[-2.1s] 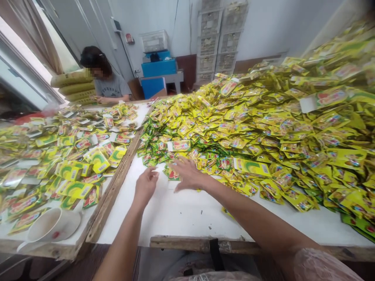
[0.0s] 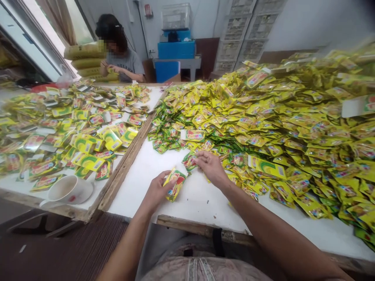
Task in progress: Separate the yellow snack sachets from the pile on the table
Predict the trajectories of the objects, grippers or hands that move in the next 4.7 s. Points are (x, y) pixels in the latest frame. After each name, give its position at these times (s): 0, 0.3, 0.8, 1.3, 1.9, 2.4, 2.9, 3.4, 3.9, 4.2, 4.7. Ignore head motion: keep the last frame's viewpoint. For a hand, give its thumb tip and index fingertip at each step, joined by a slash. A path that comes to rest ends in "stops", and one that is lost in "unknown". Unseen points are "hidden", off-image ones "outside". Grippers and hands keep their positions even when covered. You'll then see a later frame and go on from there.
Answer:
yellow-green snack carton: (175, 183) (181, 195) (182, 192) (182, 196) (183, 196) (184, 200) hidden hidden hidden hidden hidden
yellow-green snack carton: (267, 168) (267, 168) (267, 168) (267, 168) (267, 168) (267, 168) (262, 164) (208, 190) (196, 189) (191, 196) (173, 187)
green snack sachet: (190, 162) (191, 180) (192, 177) hidden hidden hidden hidden hidden hidden hidden hidden
yellow snack sachet: hidden hidden (206, 170) (197, 176) (194, 182) hidden hidden hidden hidden hidden hidden
left hand: (176, 180)/(174, 173) (185, 187)/(183, 177) (189, 184)/(182, 174) (188, 187)/(185, 175) (189, 191)/(186, 179) (195, 194)/(191, 185) (124, 129)/(96, 120) (194, 191)/(193, 181) (194, 199)/(188, 179) (179, 199)/(193, 189) (177, 192)/(164, 176)
right hand: (193, 159)/(193, 158) (193, 177)/(197, 179) (202, 166)/(203, 163) (195, 180)/(196, 178) (196, 182)/(194, 170) (191, 187)/(185, 173) (262, 174)/(253, 158) (218, 160)/(214, 159) (225, 150)/(222, 146) (228, 149)/(224, 147) (230, 149)/(226, 148)

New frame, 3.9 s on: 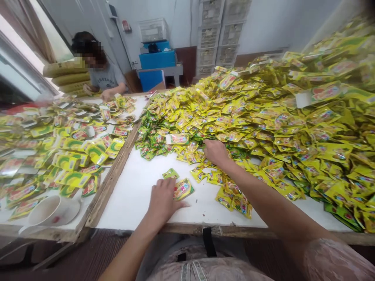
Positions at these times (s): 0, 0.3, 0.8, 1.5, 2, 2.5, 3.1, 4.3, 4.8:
yellow-green snack carton: (183, 190) (179, 197) (161, 191) (164, 195) (172, 196) (176, 199) (170, 198) stops
green snack sachet: hidden hidden hidden (193, 180) (194, 181) (190, 182) (179, 181) hidden hidden
yellow snack sachet: hidden hidden hidden hidden hidden hidden (190, 155) (180, 179) hidden
left hand: (182, 200)/(175, 182) (168, 203)/(181, 190) (165, 196)/(151, 182) (168, 190)/(165, 184) (174, 191)/(174, 184) (178, 192)/(177, 185) (174, 189)/(170, 183) (175, 190)/(173, 182) (175, 191)/(174, 183)
right hand: (208, 148)/(205, 145) (210, 147)/(207, 146) (212, 147)/(209, 147) (192, 178)/(194, 175) (196, 183)/(198, 179) (187, 182)/(191, 188) (191, 159)/(190, 153) (181, 184)/(183, 183) (180, 185)/(178, 191)

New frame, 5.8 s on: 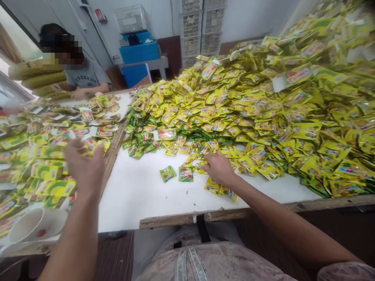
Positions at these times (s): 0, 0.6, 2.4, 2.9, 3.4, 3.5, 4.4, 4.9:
yellow-green snack carton: (165, 135) (165, 135) (165, 135) (166, 140) (180, 160) (180, 169) (189, 175) (187, 177)
yellow snack sachet: (200, 165) (199, 159) hidden (202, 151) (203, 150) (197, 153) (197, 159) (193, 162)
left hand: (113, 144)/(94, 141) (184, 167)/(180, 165) (191, 140)/(183, 139) (169, 145)/(164, 138) (178, 163)/(178, 157) (183, 162)/(185, 162) (195, 174)/(192, 166) (194, 171)/(191, 164)

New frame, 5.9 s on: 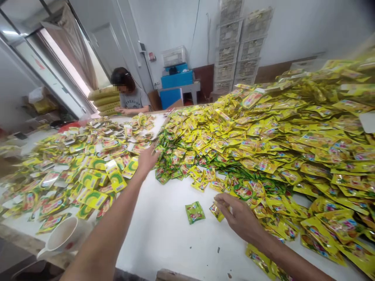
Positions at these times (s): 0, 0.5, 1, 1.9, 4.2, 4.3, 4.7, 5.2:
yellow-green snack carton: hidden hidden hidden hidden outside (355, 118) (209, 205) (192, 240)
bunch of green sachets: (166, 165) (174, 181) (175, 182) (176, 186) (168, 184) stops
left hand: (159, 150)/(154, 146) (178, 175)/(178, 173) unknown
right hand: (217, 201)/(214, 201) (199, 180)/(194, 179) (213, 193)/(214, 191) (214, 207)/(203, 201) outside (339, 121)/(340, 124) (213, 211)/(207, 202) (199, 211)/(204, 213)

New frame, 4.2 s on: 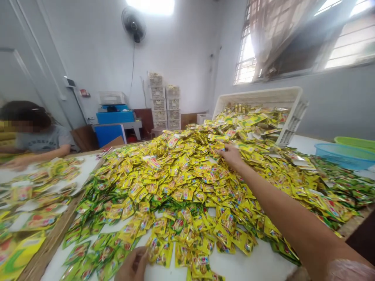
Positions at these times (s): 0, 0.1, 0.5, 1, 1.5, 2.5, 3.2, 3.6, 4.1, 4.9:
yellow-green snack carton: (218, 147) (206, 158) (138, 263) outside outside outside hidden hidden hidden hidden
yellow-green snack carton: (152, 162) (152, 162) (152, 162) (152, 162) (152, 162) (152, 162) (152, 162) (149, 163) (95, 265) outside
yellow snack sachet: hidden hidden hidden (130, 272) outside hidden hidden hidden hidden hidden
right hand: (214, 150)/(219, 153) (201, 160)/(204, 161) (138, 270)/(137, 260) (128, 279)/(135, 278) outside outside (137, 209)/(133, 209) (147, 168)/(151, 161) (107, 273)/(107, 240) outside

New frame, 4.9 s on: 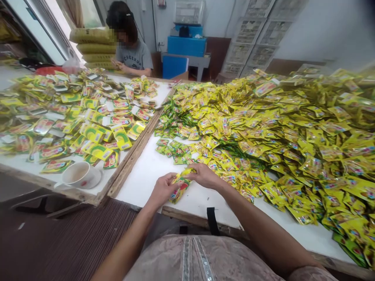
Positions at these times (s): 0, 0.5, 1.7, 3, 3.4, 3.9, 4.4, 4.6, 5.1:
yellow-green snack carton: (179, 188) (175, 190) (178, 191) (181, 188) (185, 193) (179, 200) hidden hidden hidden
green snack sachet: hidden (193, 168) (186, 173) (188, 175) hidden hidden hidden hidden hidden
left hand: (184, 183)/(182, 178) (181, 181)/(178, 174) (184, 183)/(181, 173) (187, 180)/(185, 173) (189, 188)/(185, 181) (190, 192)/(189, 186) (150, 130)/(137, 120) (176, 147)/(174, 143) (178, 151)/(179, 156)
right hand: (183, 174)/(186, 176) (193, 167)/(192, 165) (190, 172)/(191, 165) (187, 171)/(184, 164) (191, 176)/(185, 166) (175, 183)/(173, 172) (211, 142)/(208, 139) (208, 145)/(208, 138) (206, 152)/(212, 155)

